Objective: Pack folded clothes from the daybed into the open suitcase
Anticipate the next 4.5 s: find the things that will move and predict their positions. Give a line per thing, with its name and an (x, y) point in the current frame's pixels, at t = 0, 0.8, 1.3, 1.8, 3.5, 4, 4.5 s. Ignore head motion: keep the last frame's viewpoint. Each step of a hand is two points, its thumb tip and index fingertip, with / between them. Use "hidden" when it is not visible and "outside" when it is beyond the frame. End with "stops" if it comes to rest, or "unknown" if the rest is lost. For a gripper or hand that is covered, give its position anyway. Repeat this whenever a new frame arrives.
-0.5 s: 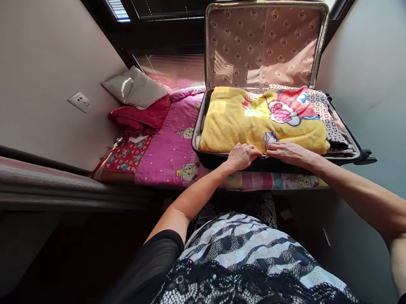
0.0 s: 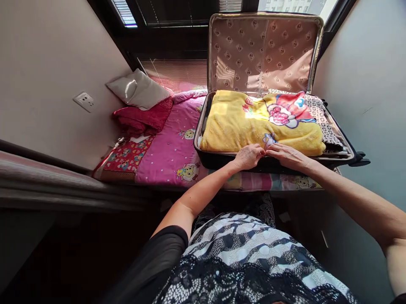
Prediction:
yellow cartoon blanket: (261, 123) (264, 124) (262, 124) (247, 83) hidden (119, 157) (119, 157)
brown patterned garment: (322, 120) (322, 120) (322, 120) (322, 120) (322, 120) (322, 120) (298, 119)
white and navy folded clothes: hidden hidden hidden (249, 121) (249, 121) (249, 121) (234, 120)
left hand: (262, 155)/(264, 156) (221, 146)/(219, 129) (230, 150)/(227, 128) (244, 125)/(230, 104) unknown
right hand: (276, 154)/(264, 157) (303, 136)/(311, 128) (296, 132)/(296, 123) (280, 38)/(285, 27) (254, 153)/(254, 147) (319, 123)/(329, 124) (301, 115)/(319, 109)

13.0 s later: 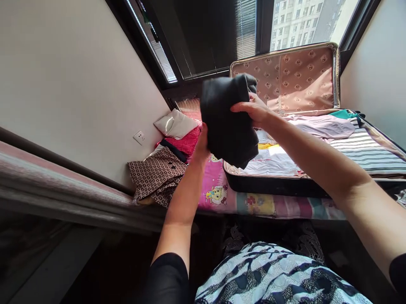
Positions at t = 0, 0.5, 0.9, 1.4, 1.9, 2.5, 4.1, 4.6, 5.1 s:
black folded garment: (228, 120) (180, 165) (192, 171) (215, 167) stops
black frilly fabric piece: (257, 122) (257, 122) (257, 122) (257, 122) (254, 122) (237, 157) (250, 145) (210, 127) (193, 155)
small white rolled socks: hidden hidden hidden hidden hidden hidden (197, 171) (191, 188) (184, 189)
left hand: (205, 120)/(219, 120) (168, 161)/(162, 148) (183, 166)/(185, 162) (222, 175)/(219, 168) (219, 176)/(217, 169) (220, 176)/(218, 168) (198, 169)/(201, 171) (205, 194)/(200, 184) (204, 193)/(199, 185)
right hand: (227, 111)/(229, 102) (210, 139)/(211, 127) (271, 147)/(271, 140) (277, 140)/(276, 136) (253, 128)/(254, 123) (244, 169)/(233, 160) (240, 145)/(241, 142) (196, 139)/(196, 133) (186, 197)/(183, 190)

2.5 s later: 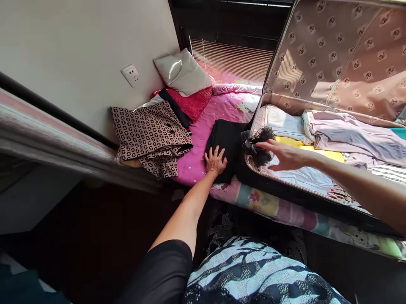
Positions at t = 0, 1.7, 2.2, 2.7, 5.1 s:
black frilly fabric piece: (257, 146) (272, 135) (231, 94) (199, 124) (199, 124)
small white rolled socks: hidden (216, 149) (193, 162) (189, 165) hidden
left hand: (225, 158)/(224, 149) (207, 147)/(209, 149) (203, 172)/(199, 160) (202, 172)/(198, 160) (290, 128)/(281, 122)
right hand: (267, 166)/(254, 150) (273, 135)/(276, 130) (218, 106)/(220, 97) (187, 180)/(184, 169) unknown

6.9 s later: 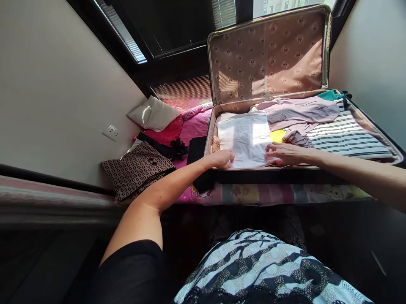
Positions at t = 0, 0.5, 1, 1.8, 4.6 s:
white underwear with red lettering: (244, 140) (245, 137) (245, 81) (247, 73) (196, 173)
left hand: (228, 168)/(231, 164) (229, 156)/(233, 154) (196, 49)/(190, 60) (205, 53)/(200, 62) (194, 166)/(191, 165)
right hand: (273, 162)/(267, 161) (272, 156)/(266, 156) (293, 31)/(290, 36) (291, 34)/(289, 38) (299, 166)/(301, 164)

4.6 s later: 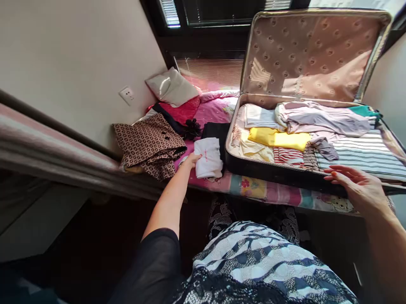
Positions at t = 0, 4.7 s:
right hand: (327, 170)/(328, 168) (282, 95)/(282, 93)

